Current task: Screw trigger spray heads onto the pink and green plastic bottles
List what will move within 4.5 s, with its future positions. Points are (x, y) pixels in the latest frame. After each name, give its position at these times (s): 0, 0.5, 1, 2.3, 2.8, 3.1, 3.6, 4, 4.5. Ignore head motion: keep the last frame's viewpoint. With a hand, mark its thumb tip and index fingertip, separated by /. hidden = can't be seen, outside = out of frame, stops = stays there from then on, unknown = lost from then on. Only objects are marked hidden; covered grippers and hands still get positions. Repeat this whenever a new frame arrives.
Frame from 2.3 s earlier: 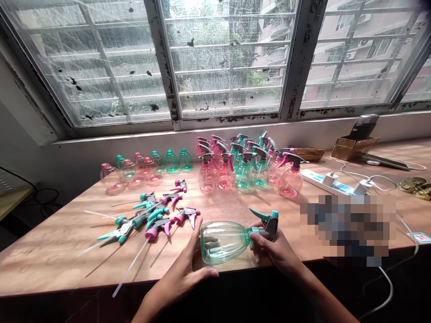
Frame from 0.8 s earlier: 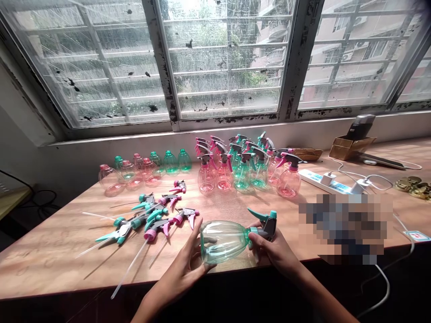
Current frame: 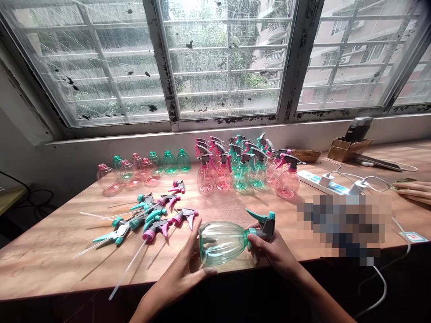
left hand: (211, 268)/(200, 221) (210, 263)/(200, 220) (208, 260)/(199, 220) (212, 268)/(199, 221) (211, 268)/(198, 220) (206, 259)/(198, 221) (207, 260)/(199, 221) (211, 264)/(200, 221) (211, 267)/(200, 221)

